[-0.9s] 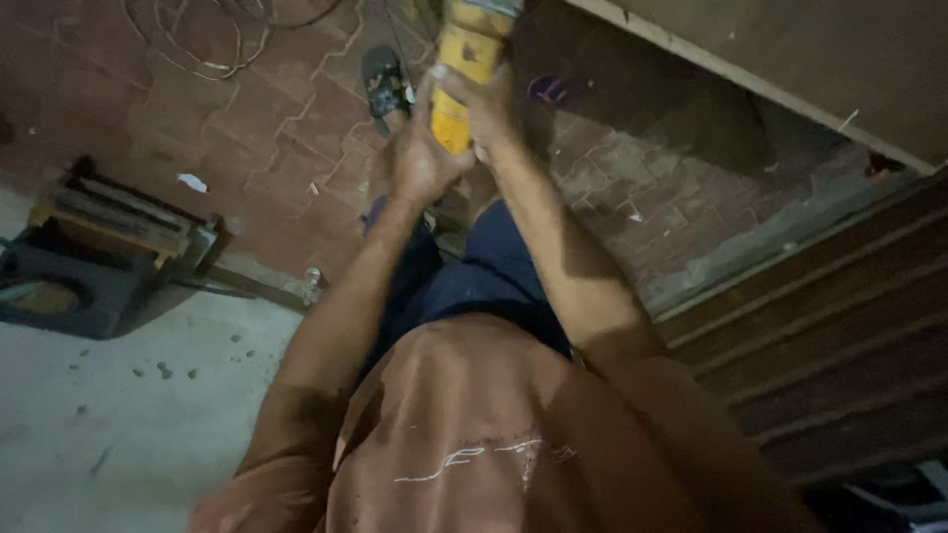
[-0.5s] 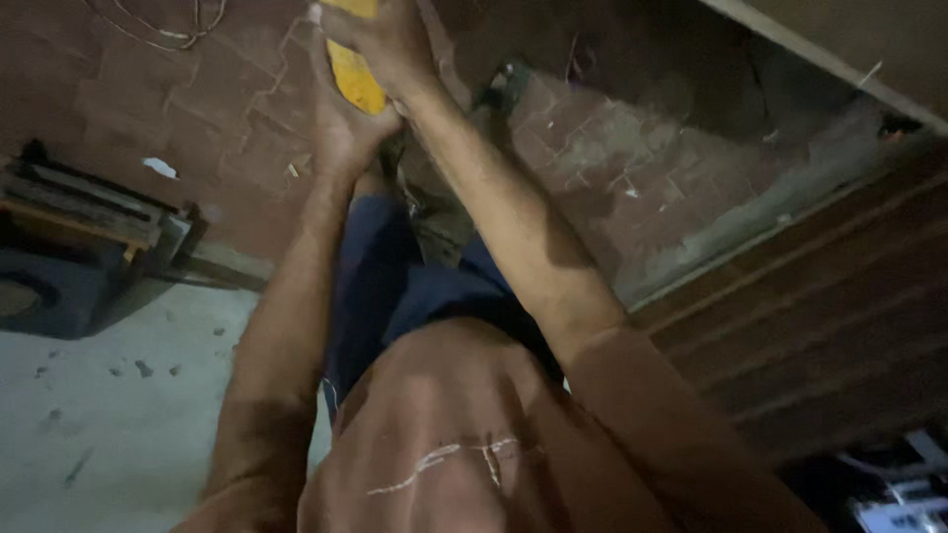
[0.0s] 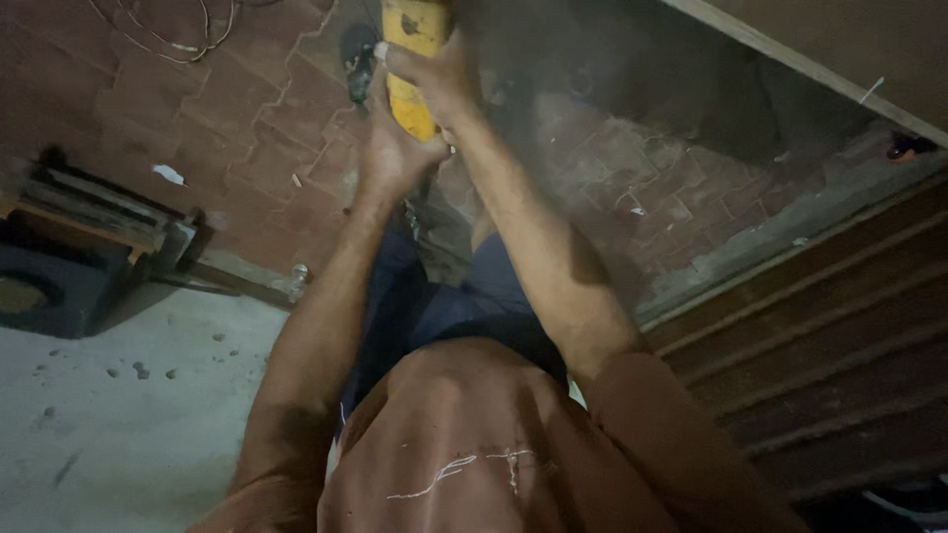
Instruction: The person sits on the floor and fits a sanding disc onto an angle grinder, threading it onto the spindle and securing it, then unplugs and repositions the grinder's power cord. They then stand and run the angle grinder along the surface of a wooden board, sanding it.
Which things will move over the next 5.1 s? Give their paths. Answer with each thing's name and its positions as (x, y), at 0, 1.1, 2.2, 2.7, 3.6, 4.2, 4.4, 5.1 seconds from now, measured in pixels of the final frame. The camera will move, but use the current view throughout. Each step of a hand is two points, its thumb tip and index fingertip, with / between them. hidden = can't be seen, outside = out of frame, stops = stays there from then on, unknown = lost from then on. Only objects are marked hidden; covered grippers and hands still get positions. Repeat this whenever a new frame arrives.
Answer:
yellow angle grinder with orange disc: (413, 27) (558, 79) (540, 46) outside (549, 94) (647, 116) (675, 128) (520, 50)
left hand: (456, 133)/(384, 61) (555, 185)/(510, 106) (514, 152)/(488, 52) (414, 108)/(353, 39) (553, 193)/(525, 131) (622, 216)/(595, 146) (630, 213)/(625, 141) (520, 150)/(490, 63)
right hand: (377, 51)/(398, 25) (527, 107)/(527, 96) (512, 77)/(500, 52) (356, 25)/(362, 6) (526, 128)/(532, 106) (612, 152)/(624, 127) (641, 153)/(650, 130) (489, 82)/(481, 59)

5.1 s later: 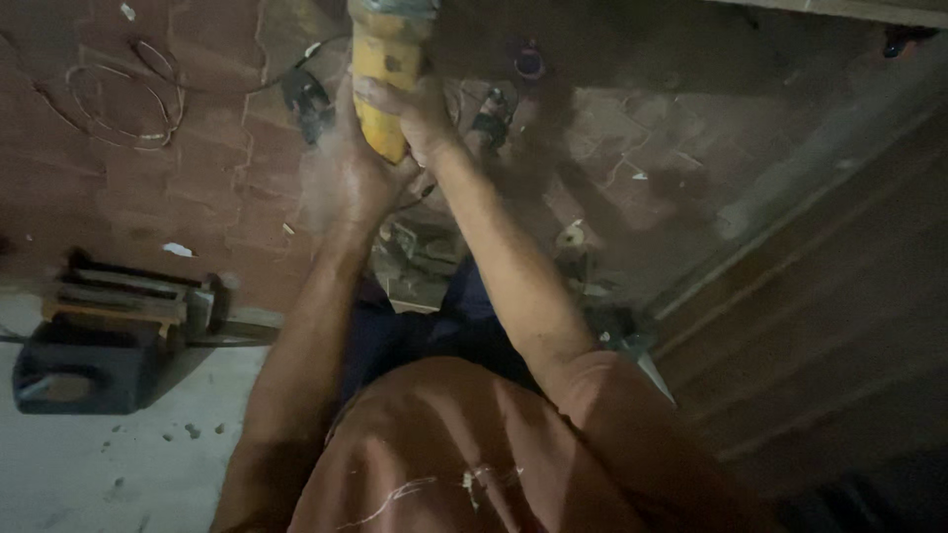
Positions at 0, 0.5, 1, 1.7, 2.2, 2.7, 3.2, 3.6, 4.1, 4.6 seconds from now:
yellow angle grinder with orange disc: (390, 44) (221, 33) (136, 111) (169, 30) outside outside (198, 14) outside outside outside
left hand: (427, 148)/(355, 69) (310, 133)/(223, 84) (271, 196)/(176, 166) (275, 151)/(181, 101) (262, 83)/(151, 41) outside (331, 83)/(254, 81) outside outside outside
right hand: (367, 88)/(363, 66) (198, 83)/(217, 31) (144, 180)/(164, 121) (151, 99)/(180, 52) (138, 34)/outside outside (211, 89)/outside outside outside outside

